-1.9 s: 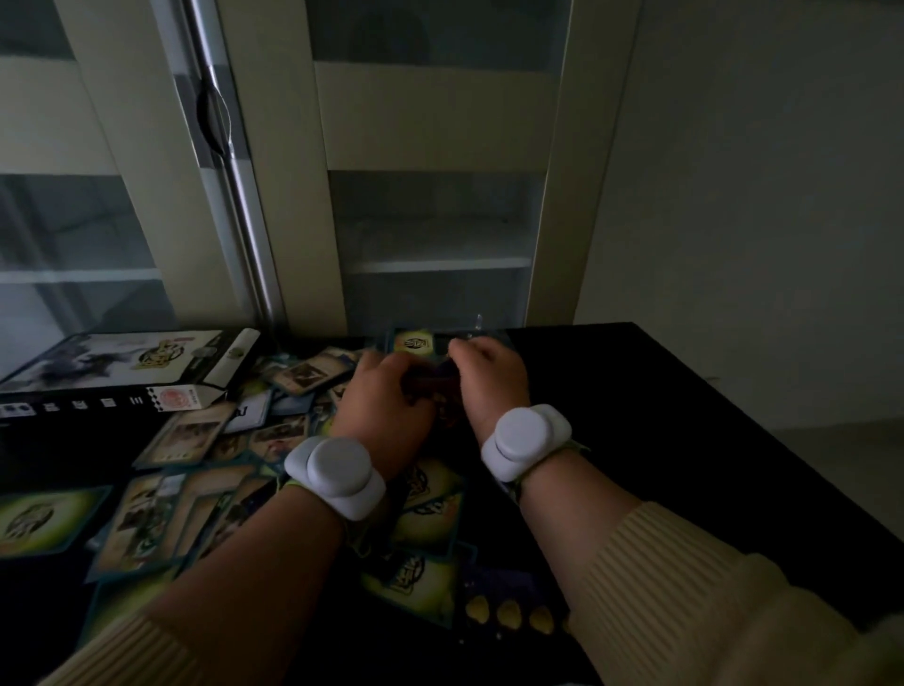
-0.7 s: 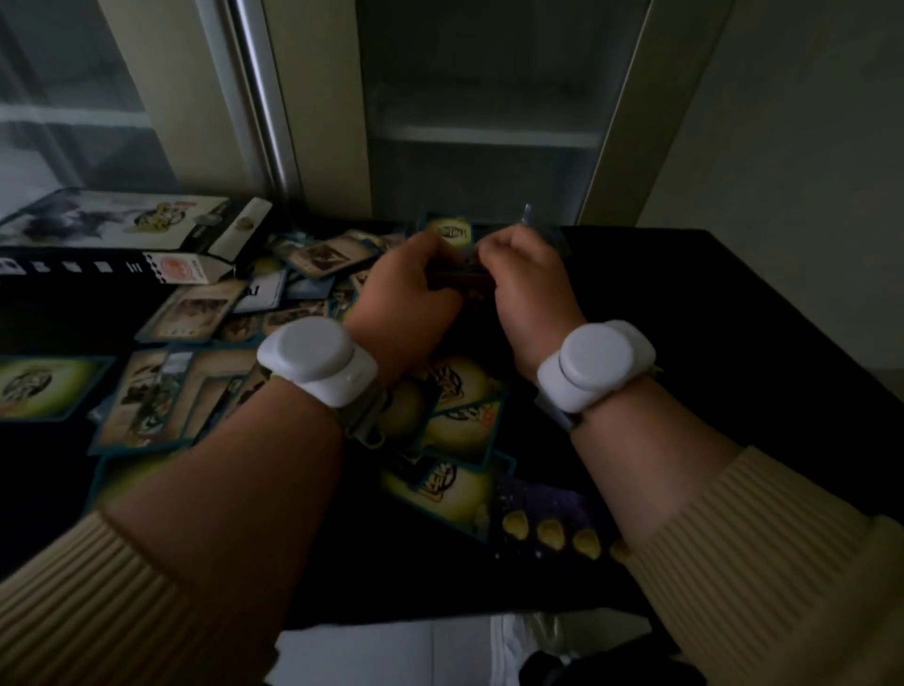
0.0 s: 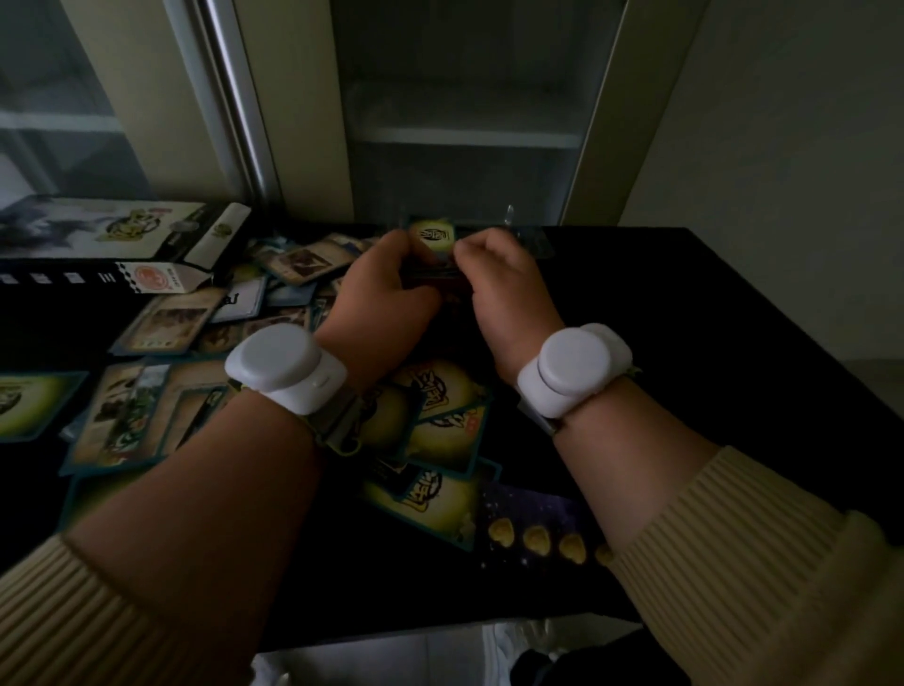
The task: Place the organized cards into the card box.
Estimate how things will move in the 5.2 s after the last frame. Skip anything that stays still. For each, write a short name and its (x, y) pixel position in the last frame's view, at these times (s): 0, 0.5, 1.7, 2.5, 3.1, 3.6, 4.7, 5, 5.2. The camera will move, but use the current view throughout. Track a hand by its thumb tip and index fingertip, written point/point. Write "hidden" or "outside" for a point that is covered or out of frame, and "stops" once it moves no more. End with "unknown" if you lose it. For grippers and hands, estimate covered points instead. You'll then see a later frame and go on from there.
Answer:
stack of cards with red picture face: (444, 289) (449, 282) (450, 283) (436, 276) (458, 235) (493, 215) (475, 235) (484, 240) (491, 244)
left hand: (437, 293)/(436, 269) (436, 287)/(434, 253) (435, 292)/(433, 254) (416, 266)/(409, 235) (414, 262)/(392, 205) (426, 271)/(400, 224) (426, 266)/(404, 215) (419, 261)/(397, 209) (368, 315)/(324, 249)
right hand: (455, 246)/(449, 259) (461, 243)/(458, 247) (470, 256)/(463, 237) (450, 273)/(431, 246) (480, 230)/(458, 225) (508, 191)/(521, 202) (485, 223)/(482, 213) (447, 258)/(447, 246) (433, 357)/(437, 292)

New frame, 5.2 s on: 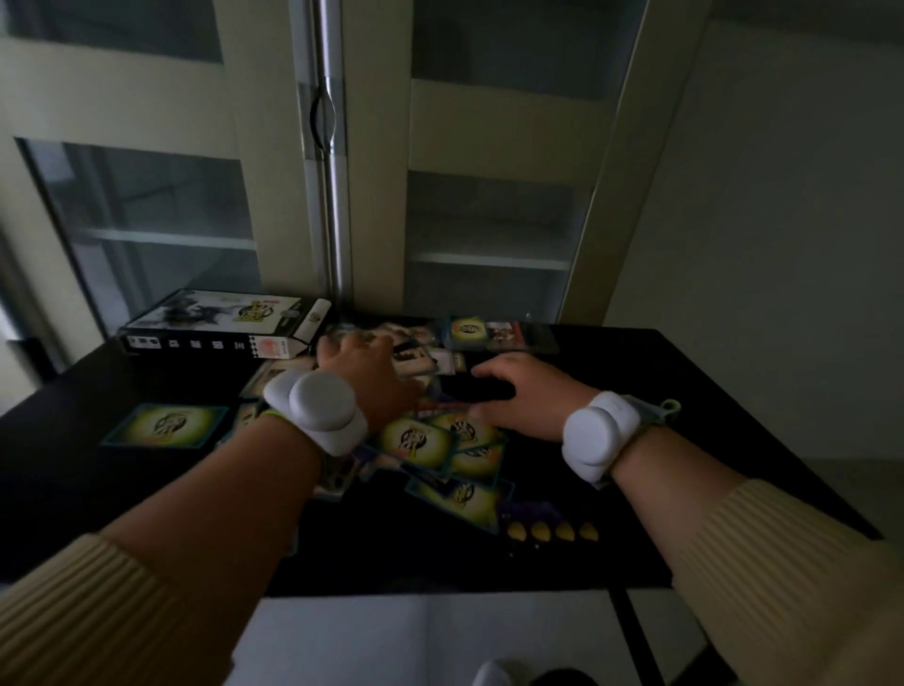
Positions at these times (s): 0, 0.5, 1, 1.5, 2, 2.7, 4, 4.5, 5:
stack of green-backed cards: hidden (426, 442) (410, 427) (407, 419) (398, 418) (413, 410) (429, 375) (441, 351) (447, 303)
left hand: (422, 380)/(391, 335) (385, 444)/(340, 405) (407, 428)/(347, 391) (397, 385)/(393, 379) (401, 389)/(382, 370) (416, 382)/(392, 363) (411, 388)/(410, 376) (421, 361)/(421, 336) (431, 321)/(435, 294)
right hand: (467, 411)/(469, 367) (449, 487)/(465, 397) (404, 481)/(424, 401) (402, 453)/(414, 399) (397, 449)/(406, 398) (401, 443)/(420, 394) (438, 377)/(449, 373) (443, 359)/(446, 339) (451, 323)/(461, 303)

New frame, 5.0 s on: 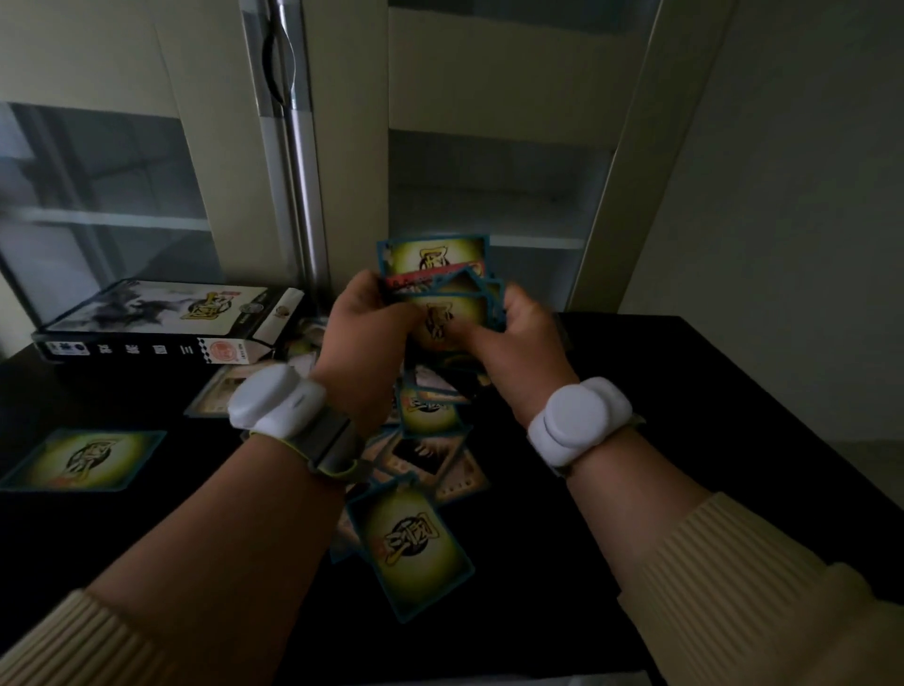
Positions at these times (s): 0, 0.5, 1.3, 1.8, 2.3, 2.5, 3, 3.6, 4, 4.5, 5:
stack of green-backed cards: (438, 294) (447, 348) (455, 365) (455, 358) (458, 362) (454, 356) (466, 361) (468, 361) (474, 358) (463, 366) (464, 369)
left hand: (419, 318)/(423, 283) (422, 336)/(419, 292) (445, 368)/(455, 324) (461, 376)/(444, 300) (437, 373)/(430, 270) (441, 372)/(452, 287) (456, 374)/(444, 299) (459, 376)/(441, 296) (452, 373)/(448, 304) (451, 371)/(465, 335) (457, 372)/(455, 349)
right hand: (443, 320)/(456, 295) (437, 361)/(449, 321) (479, 307)/(461, 308) (483, 309)/(466, 320) (514, 328)/(495, 309) (471, 304)/(463, 318) (508, 316)/(487, 315) (505, 310)/(484, 313) (509, 303)/(498, 326) (466, 307)/(468, 339) (477, 320)/(466, 327)

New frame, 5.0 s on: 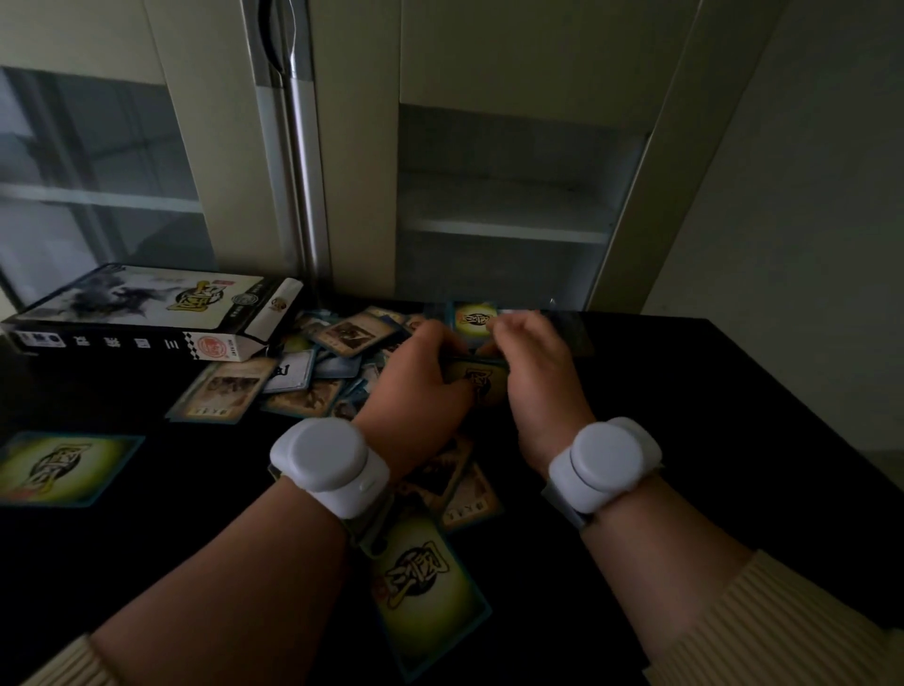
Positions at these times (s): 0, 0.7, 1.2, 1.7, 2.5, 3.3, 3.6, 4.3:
stack of green-backed cards: (479, 378) (465, 371) (488, 316) (530, 307) (511, 322) (518, 327) stops
stack of green-backed cards: hidden hidden hidden hidden hidden (378, 493) (378, 467) (378, 439)
left hand: (468, 378)/(468, 353) (449, 370)/(452, 323) (439, 352)/(405, 279) (444, 361)/(405, 281) (442, 362)/(403, 283) (231, 398)/(160, 376) (332, 445)/(265, 394) (366, 508)/(311, 367)
right hand: (493, 321)/(480, 329) (474, 362)/(461, 355) (523, 319)/(503, 282) (552, 301)/(549, 283) (533, 311)/(523, 318) (383, 580)/(388, 436) (358, 502)/(385, 408) (356, 457)/(392, 360)

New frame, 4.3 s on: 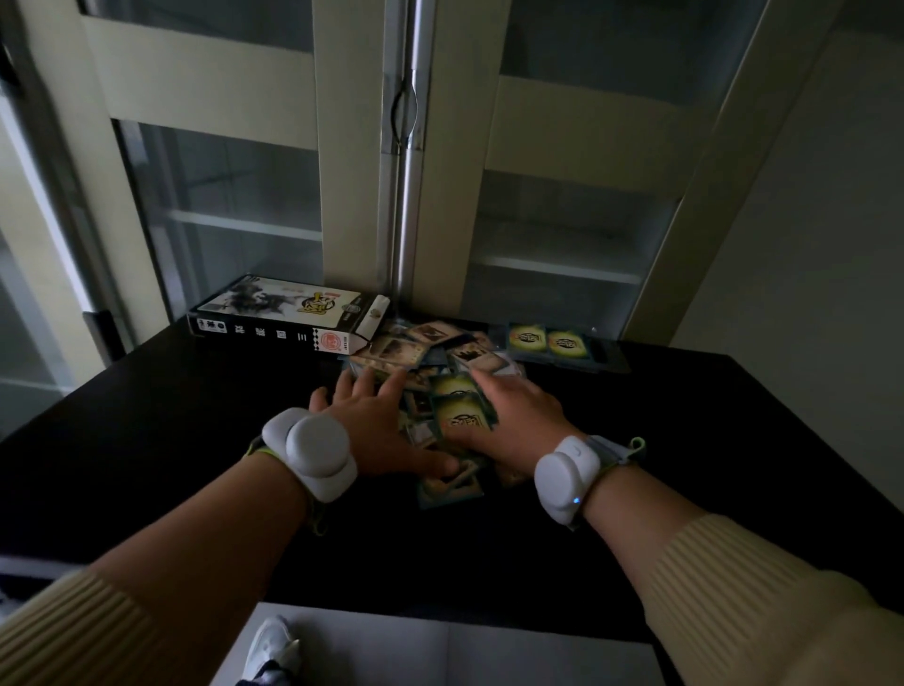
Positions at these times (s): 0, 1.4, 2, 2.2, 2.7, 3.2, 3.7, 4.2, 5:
stack of green-backed cards: (456, 419) (456, 433) (453, 427) (455, 427) (458, 426) (517, 406) (531, 350) (534, 367) (528, 369)
left hand: (453, 462)/(405, 362) (490, 493)/(444, 376) (487, 470)/(436, 363) (488, 475)/(429, 356) (493, 477)/(429, 347) (484, 410)/(423, 330) (485, 341)/(483, 303) (520, 377)/(523, 325) (527, 377)/(524, 333)
right hand: (443, 427)/(466, 362) (454, 418)/(470, 399) (440, 403)/(447, 393) (438, 406)/(443, 394) (434, 412)/(442, 409) (503, 402)/(502, 396) (535, 360)/(539, 326) (534, 341)/(537, 336) (592, 310)/(561, 340)

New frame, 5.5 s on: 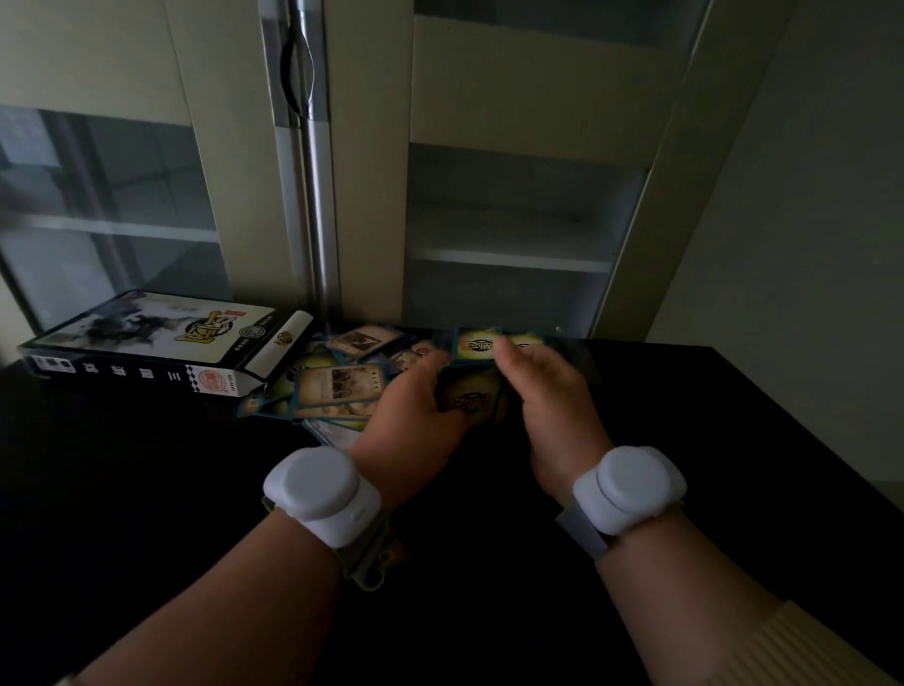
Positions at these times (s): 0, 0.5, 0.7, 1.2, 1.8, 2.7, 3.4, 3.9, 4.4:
stack of green-backed cards: (476, 397) (481, 398) (482, 398) (492, 405) (481, 393) (471, 399) (469, 407) (468, 405) (534, 333)
left hand: (470, 409)/(476, 365) (458, 412)/(470, 362) (461, 408)/(466, 362) (463, 409)/(473, 359) (452, 386)/(450, 329) (471, 394)/(453, 351) (453, 402)/(449, 357) (446, 394)/(437, 331) (450, 376)/(410, 307)
right hand: (493, 337)/(492, 374) (513, 329)/(503, 354) (529, 349)/(512, 367) (519, 366)/(518, 373) (491, 389)/(496, 358) (485, 378)/(480, 385) (481, 391)/(474, 386) (494, 389)/(479, 375) (563, 317)/(560, 316)

